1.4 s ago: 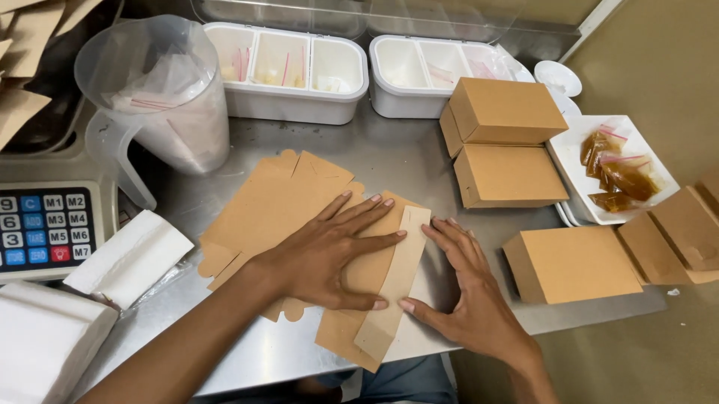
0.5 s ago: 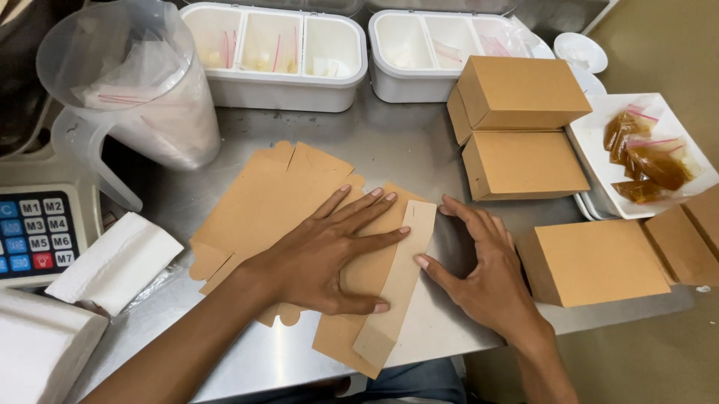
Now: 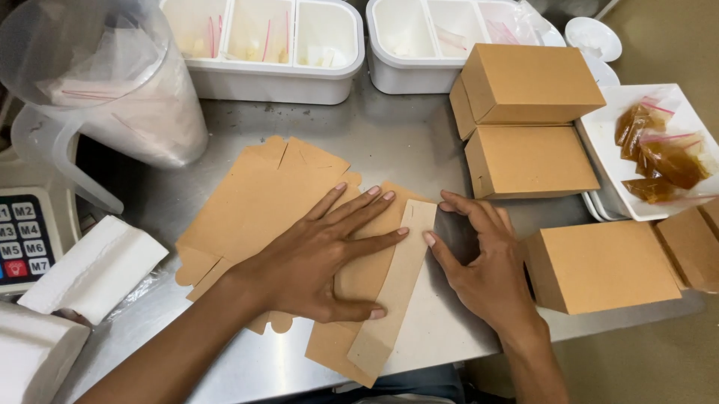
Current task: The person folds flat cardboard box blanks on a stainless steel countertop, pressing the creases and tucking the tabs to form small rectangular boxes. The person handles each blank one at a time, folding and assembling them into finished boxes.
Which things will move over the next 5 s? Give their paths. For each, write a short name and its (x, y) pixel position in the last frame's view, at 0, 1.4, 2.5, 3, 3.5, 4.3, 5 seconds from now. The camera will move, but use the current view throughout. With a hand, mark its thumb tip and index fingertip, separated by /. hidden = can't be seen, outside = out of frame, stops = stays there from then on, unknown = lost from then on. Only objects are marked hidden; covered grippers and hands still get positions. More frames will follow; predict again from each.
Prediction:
right hand: (430, 235)/(441, 195) (391, 337)/(414, 228) (425, 243)/(455, 188) (433, 239)/(450, 195) (383, 342)/(396, 230) (406, 291)/(409, 212) (436, 242)/(428, 203)

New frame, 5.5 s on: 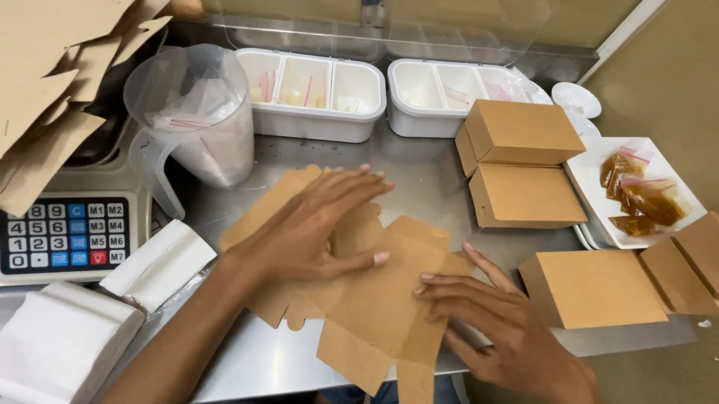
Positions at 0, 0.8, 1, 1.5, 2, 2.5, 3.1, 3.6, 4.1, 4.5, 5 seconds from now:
flat brown cardboard box blank: (343, 275) (362, 271) (349, 274) (346, 263) (343, 264) (342, 267) (340, 269) (342, 271) (359, 259) (363, 254) (352, 254)
left hand: (383, 258)/(392, 186) (392, 248)/(389, 224) (400, 279)/(405, 245) (417, 316)/(431, 242) (413, 324)/(430, 252) (412, 325)/(430, 251) (412, 329)/(427, 252) (399, 321)/(408, 230) (389, 319)/(402, 222) (371, 307)/(389, 222) (404, 331)/(397, 224)
right hand: (438, 320)/(430, 318) (454, 274)/(469, 265) (463, 284)/(465, 271) (423, 321)/(432, 266) (427, 310)/(440, 239) (440, 273)/(449, 225) (450, 249)/(453, 227) (433, 261)/(448, 229) (465, 274)/(461, 239) (453, 327)/(451, 289) (426, 345)/(425, 326)

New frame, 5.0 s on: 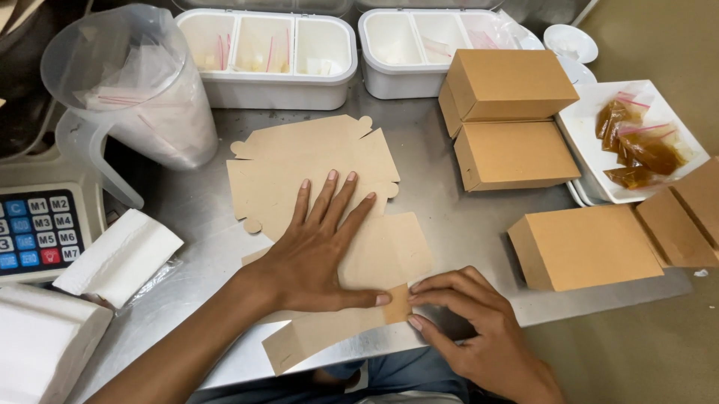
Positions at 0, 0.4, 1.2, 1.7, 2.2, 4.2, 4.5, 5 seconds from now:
flat brown cardboard box blank: (328, 230) (325, 227) (332, 223) (327, 219) stops
left hand: (390, 305)/(376, 194) (393, 304)/(372, 192) (385, 301)/(378, 190) (377, 293)/(373, 184) stops
right hand: (410, 318)/(408, 299) (408, 295)/(414, 268) (404, 279)/(406, 232) (399, 308)/(399, 233) (398, 295)/(407, 222) (365, 94)/(375, 49) (378, 145)/(382, 128) (411, 222)/(416, 207)

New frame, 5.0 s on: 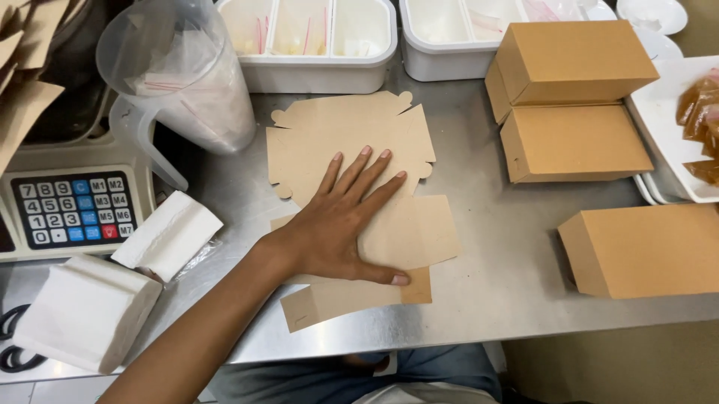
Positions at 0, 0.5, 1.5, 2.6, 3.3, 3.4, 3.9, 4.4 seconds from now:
flat brown cardboard box blank: (357, 205) (358, 206) (359, 208) (346, 223) (345, 225) (344, 222) (348, 210) (343, 206)
left hand: (405, 286)/(406, 173) (404, 289)/(407, 173) (410, 295)/(409, 178) (325, 355)/(305, 325) (349, 366)/(343, 332) (318, 346)/(320, 306) (343, 336)/(298, 244) (331, 306)/(293, 235)
right hand: (447, 215)/(453, 199) outside/(561, 365) (426, 294)/(424, 213) (437, 277)/(389, 251) (359, 318)/(323, 255) stops

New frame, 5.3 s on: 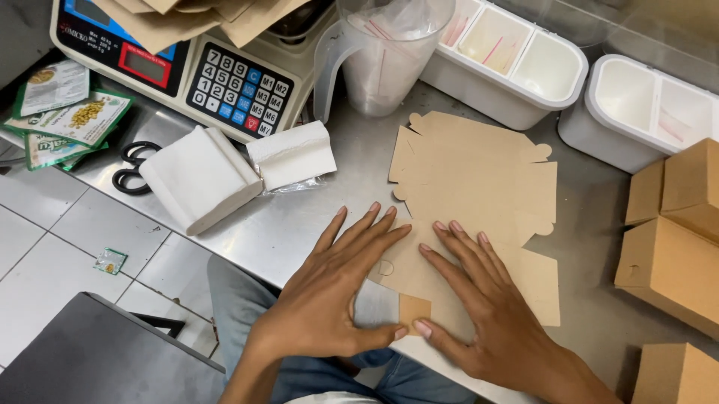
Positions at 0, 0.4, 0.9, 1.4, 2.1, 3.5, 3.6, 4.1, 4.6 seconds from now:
left hand: (407, 334)/(411, 228) (401, 319)/(411, 227) (406, 293)/(405, 215) (410, 300)/(396, 204) (409, 331)/(405, 217) (405, 309)/(405, 214) (405, 325)/(405, 218) (411, 321)/(409, 219) (408, 297)/(407, 214)

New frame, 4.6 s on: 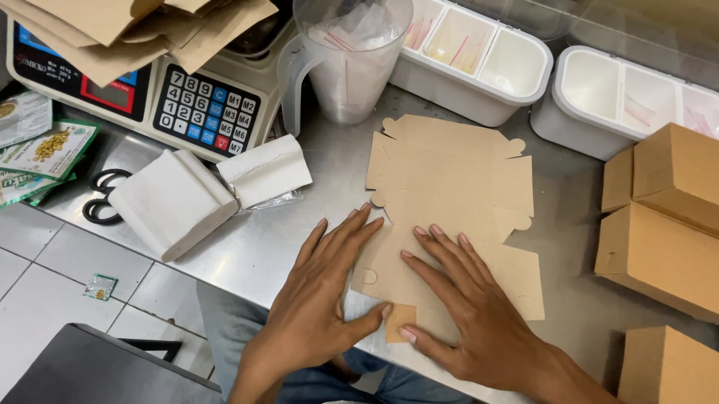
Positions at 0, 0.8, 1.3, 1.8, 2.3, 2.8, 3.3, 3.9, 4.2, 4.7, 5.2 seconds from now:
flat brown cardboard box blank: (448, 229) (448, 228) (454, 235) (451, 232) (443, 225) (445, 227) (451, 233) (448, 239) (453, 241) (456, 247) (462, 237)
left hand: (390, 305)/(382, 222) (392, 325)/(380, 223) (397, 332)/(381, 227) (392, 309)/(379, 224) (387, 295)/(376, 216) (396, 335)/(381, 227) (395, 320)/(381, 224) (392, 301)/(379, 221) (377, 309)/(409, 284) (390, 357)/(392, 322) (394, 314)/(371, 314)
right hand: (400, 331)/(401, 254) (399, 331)/(400, 254) (401, 336)/(401, 257) (402, 334)/(400, 256) (400, 329)/(400, 254) (400, 330)/(400, 254) (403, 333)/(401, 257) (458, 302)/(436, 261) (548, 357)/(490, 306) (522, 368)/(514, 351) (533, 352)/(538, 329)

